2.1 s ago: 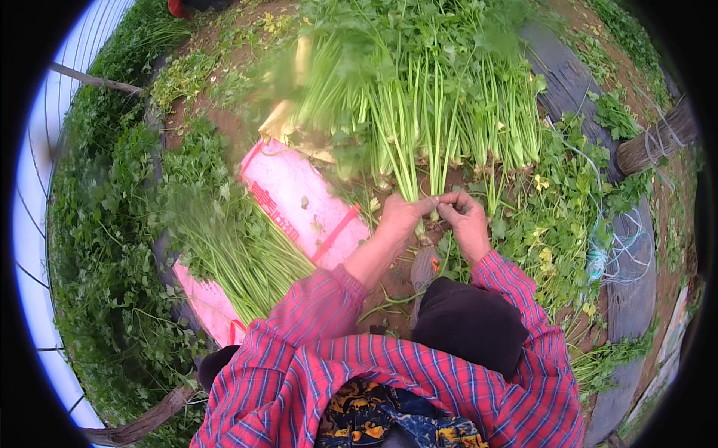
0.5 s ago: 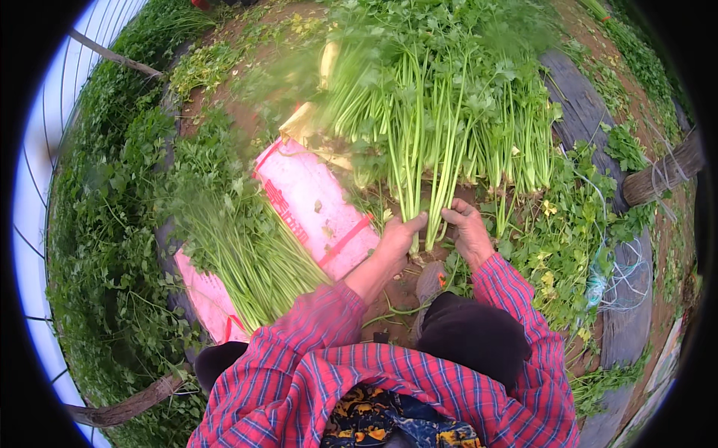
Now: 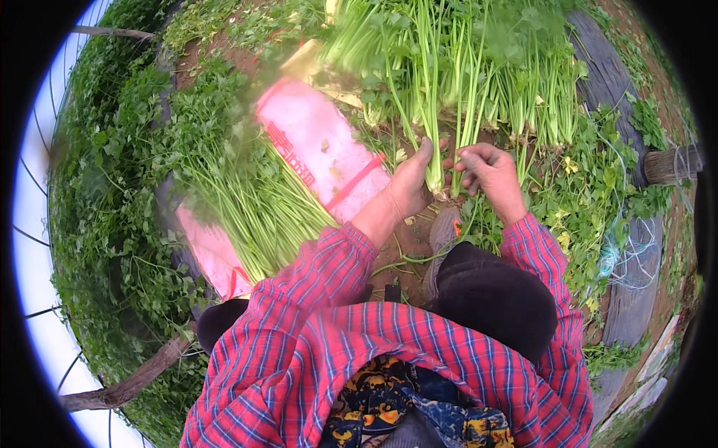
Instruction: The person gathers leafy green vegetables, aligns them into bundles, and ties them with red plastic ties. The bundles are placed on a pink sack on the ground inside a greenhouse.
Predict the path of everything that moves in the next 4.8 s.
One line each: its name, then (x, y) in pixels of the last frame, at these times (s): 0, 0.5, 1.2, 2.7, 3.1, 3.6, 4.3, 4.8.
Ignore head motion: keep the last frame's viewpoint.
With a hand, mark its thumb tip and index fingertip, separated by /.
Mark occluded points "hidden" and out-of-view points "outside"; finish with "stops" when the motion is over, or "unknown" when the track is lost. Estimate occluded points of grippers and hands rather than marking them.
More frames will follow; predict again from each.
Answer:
bunch of leafy celery: (440, 101) (434, 104) (434, 98) (429, 76) (430, 63) (348, 71) (395, 91) (421, 101)
slender celery plant: (524, 151) (524, 151) (524, 151) (524, 151) (524, 151) (528, 119) (498, 89) (433, 105)
left hand: (427, 138)/(445, 143) (420, 141)/(444, 147) (431, 141)/(443, 141) (444, 147)/(443, 141) (432, 127)/(448, 111) (379, 150)/(385, 123) (428, 170)/(426, 145) (448, 169)/(445, 160)
right hand: (463, 159)/(459, 156) (454, 158)/(456, 154) (538, 262)/(540, 261) (563, 197)/(566, 200) (526, 227)/(530, 224) (522, 166)/(525, 164) (478, 155)/(483, 140) (446, 200)/(444, 150)

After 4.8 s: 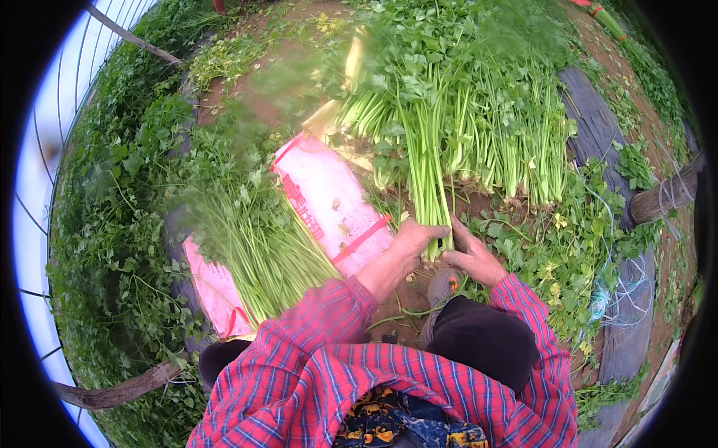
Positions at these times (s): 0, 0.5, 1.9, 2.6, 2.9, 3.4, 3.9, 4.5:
bunch of leafy celery: (426, 168) (429, 150) (325, 164) (329, 177) stops
slender celery plant: (438, 174) (436, 152) hidden hidden hidden hidden hidden hidden
thick celery plant: hidden hidden (574, 150) (483, 183) (475, 176) (377, 34) (426, 129) (436, 152)
leafy celery plant: hidden hidden hidden hidden hidden (551, 161) (562, 139) (531, 170)
left hand: (447, 230)/(445, 222) (458, 211)/(454, 192) (368, 205)/(359, 197) (473, 239)/(471, 226) (461, 232)/(461, 222) (364, 144)/(392, 125) (427, 193)/(428, 188) (448, 213)/(448, 209)
right hand: (445, 257)/(445, 213) (455, 256)/(468, 202) (568, 199)/(556, 199) (503, 217)/(496, 217) (495, 210)/(493, 208) (547, 205)/(550, 202) (558, 176)/(558, 179) (502, 238)/(506, 236)

